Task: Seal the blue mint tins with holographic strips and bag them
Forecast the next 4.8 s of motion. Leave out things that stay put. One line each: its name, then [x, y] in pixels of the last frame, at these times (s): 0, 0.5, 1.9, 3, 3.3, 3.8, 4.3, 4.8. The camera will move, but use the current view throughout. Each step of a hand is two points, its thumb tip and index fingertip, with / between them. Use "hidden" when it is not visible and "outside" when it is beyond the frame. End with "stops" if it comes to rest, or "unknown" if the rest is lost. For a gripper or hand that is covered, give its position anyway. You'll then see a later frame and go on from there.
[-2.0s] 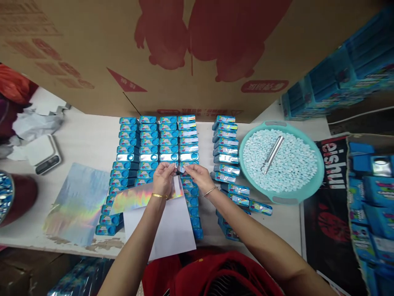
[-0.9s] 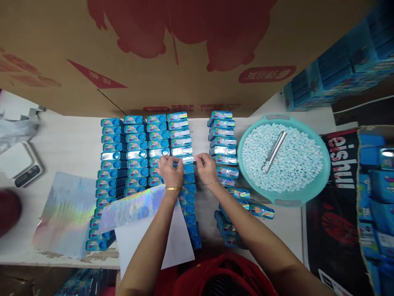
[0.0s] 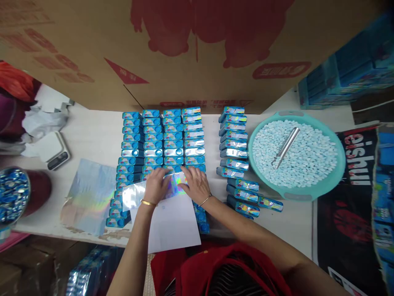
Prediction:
holographic sticker sheet with white backing: [165, 210] [166, 217] [160, 215] [160, 215] [160, 215] [165, 228] [162, 228] [161, 228]
holographic sealing strip: hidden hidden [197, 167] [196, 159] [196, 159] [196, 167] stops
holographic sealing strip: hidden hidden hidden hidden hidden hidden [162, 191] [144, 194]
left hand: [171, 175]/[171, 172] [175, 179]/[178, 177] [191, 164]/[185, 166] [194, 158]/[184, 152] [194, 157]/[185, 150] [163, 195]/[159, 194] [160, 198]/[165, 192] [149, 201]/[142, 188]
right hand: [178, 183]/[180, 168] [177, 184]/[179, 168] [206, 165]/[206, 171] [208, 160]/[205, 155] [208, 168]/[202, 158] [174, 191]/[174, 183] [168, 185]/[168, 189] [170, 184]/[171, 188]

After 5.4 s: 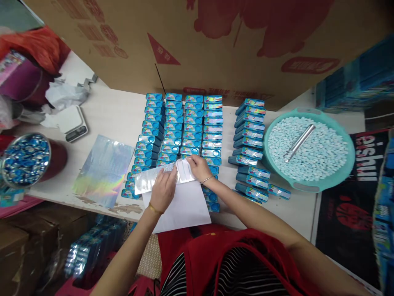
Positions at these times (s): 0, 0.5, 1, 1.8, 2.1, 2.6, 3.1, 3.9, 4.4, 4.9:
holographic sticker sheet with white backing: [179, 197] [178, 190] [178, 190] [178, 190] [178, 190] [178, 190] [178, 190] [178, 190] [178, 196] [175, 207]
holographic sealing strip: [175, 169] [196, 166] [213, 150] [211, 150] [211, 149] [211, 149] [211, 149] [211, 149] [211, 149] hidden
holographic sealing strip: [163, 169] [180, 143] [208, 127] [209, 135] [227, 162] [224, 158] [219, 156] [213, 157] [213, 158] hidden
left hand: [175, 180]/[177, 166] [198, 164]/[180, 141] [214, 147]/[206, 128] [219, 146]/[211, 134] [219, 156]/[215, 156] [219, 151]/[213, 153] [213, 155]/[209, 154] [209, 167]/[210, 156] [166, 145]/[167, 140] [167, 178]/[169, 176]
right hand: [188, 159]/[186, 163] [219, 161]/[205, 164] [227, 149]/[224, 153] [225, 151]/[220, 147] [234, 157]/[228, 163] [233, 154]/[225, 159] [227, 156]/[225, 159] [226, 166]/[226, 153] [224, 161]/[221, 152] [177, 174]/[175, 175]

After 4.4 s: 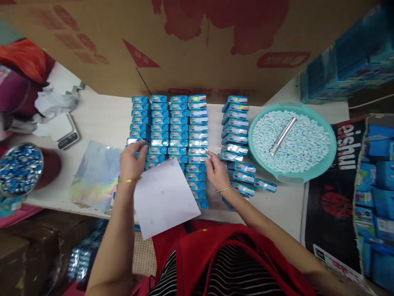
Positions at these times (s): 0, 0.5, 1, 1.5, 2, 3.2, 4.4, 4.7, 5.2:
holographic sticker sheet with white backing: [164, 197] [164, 208] [166, 202] [164, 204] [164, 204] [163, 200] stops
holographic sealing strip: hidden hidden hidden hidden [158, 181] [202, 167] [198, 166] stops
holographic sealing strip: hidden hidden [157, 190] [154, 165] [154, 174] [190, 151] [205, 179] [202, 177] [199, 176]
left hand: [149, 149]/[150, 144] [154, 180]/[157, 178] [159, 198]/[161, 195] [153, 178]/[156, 165] [155, 187]/[157, 173] [198, 166]/[189, 150] [199, 176]/[196, 178] [196, 175]/[195, 177] [195, 174]/[185, 167]
right hand: [207, 161]/[205, 153] [164, 176]/[162, 177] [166, 168]/[166, 171] [165, 168]/[166, 171] [165, 167]/[166, 170] [210, 166]/[209, 170] [214, 176]/[210, 181] [210, 175]/[208, 179] [210, 179]/[206, 171]

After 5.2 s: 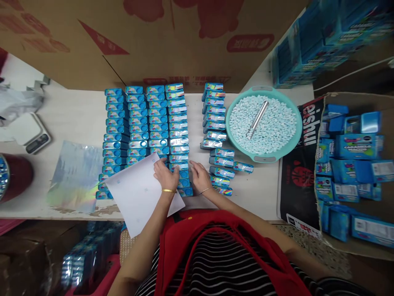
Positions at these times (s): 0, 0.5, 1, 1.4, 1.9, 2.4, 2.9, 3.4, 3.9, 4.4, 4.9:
holographic sticker sheet with white backing: [140, 193] [146, 196] [150, 210] [151, 202] [150, 198] [146, 191] [138, 184] stops
holographic sealing strip: hidden hidden hidden hidden hidden [108, 195] [168, 187] [183, 175] [181, 175] stops
holographic sealing strip: hidden hidden hidden [130, 184] [111, 166] [94, 188] [137, 176] [166, 161] [162, 160] [184, 180] [184, 183]
left hand: [177, 165]/[166, 159] [122, 158]/[123, 154] [125, 187]/[128, 185] [128, 187]/[133, 181] [120, 184]/[115, 170] [112, 198]/[93, 188] [158, 189]/[139, 174] [176, 178]/[165, 162] [176, 175]/[161, 161] [174, 184]/[172, 186] [177, 184]/[177, 185]
right hand: [192, 168]/[187, 161] [187, 161]/[186, 148] [135, 181]/[132, 176] [134, 174]/[137, 178] [137, 169]/[141, 173] [132, 161]/[134, 164] [176, 185]/[179, 189] [192, 174]/[193, 178] [192, 177]/[186, 171] [193, 178]/[188, 179] [192, 182]/[192, 188]

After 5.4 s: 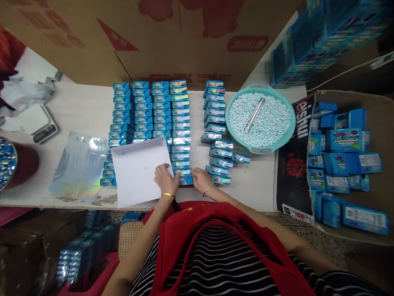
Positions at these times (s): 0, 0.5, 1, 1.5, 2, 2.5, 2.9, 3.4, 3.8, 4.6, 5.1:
holographic sticker sheet with white backing: [140, 170] [144, 176] [162, 185] [178, 186] [177, 175] [166, 173] [159, 151] stops
holographic sealing strip: hidden hidden hidden hidden hidden [134, 153] [148, 175] [190, 183] [189, 180] hidden hidden
holographic sealing strip: hidden hidden hidden [157, 167] [149, 134] [126, 164] [110, 154] [178, 168] [180, 167] [163, 189] [116, 203]
left hand: [179, 172]/[170, 167] [117, 154]/[126, 147] [125, 184]/[141, 168] [153, 176]/[162, 168] [144, 162]/[151, 143] [127, 171]/[125, 160] [141, 175]/[110, 159] [184, 183]/[174, 167] [184, 182]/[177, 166] [153, 196]/[151, 196] [108, 203]/[107, 205]
right hand: [194, 176]/[188, 173] [171, 151]/[169, 143] [143, 175]/[158, 175] [158, 175]/[172, 173] [166, 161]/[168, 162] [149, 152]/[150, 152] [166, 151]/[163, 153] [198, 183]/[200, 188] [196, 180]/[198, 184] [183, 178]/[179, 180] [120, 200]/[127, 208]

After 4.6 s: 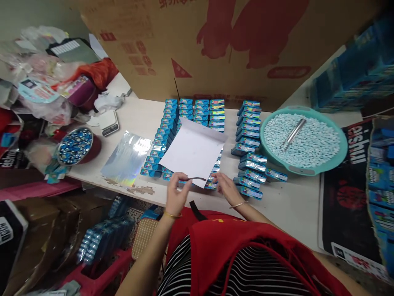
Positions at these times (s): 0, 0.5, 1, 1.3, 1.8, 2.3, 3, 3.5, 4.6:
holographic sticker sheet with white backing: [194, 151] [194, 151] [194, 151] [194, 151] [194, 151] [187, 150] [160, 151] stops
row of blue mint tins: [216, 144] [216, 144] [216, 144] [216, 144] [216, 144] [216, 144] [216, 144] [212, 139] [228, 142]
holographic sealing strip: [197, 178] [155, 184] [149, 175] [150, 175] [151, 177] [145, 171] hidden hidden hidden
left hand: [190, 181]/[187, 181] [150, 182]/[148, 184] [145, 174]/[144, 176] [146, 174]/[145, 175] [149, 175]/[141, 169] [142, 161]/[137, 157] unknown
right hand: [217, 173]/[210, 177] [159, 182]/[162, 190] [153, 177]/[153, 182] [155, 176]/[153, 181] [153, 182]/[155, 179] [156, 157]/[158, 156] [179, 113]/[180, 107] [205, 102]/[207, 95] [215, 129]/[217, 117]

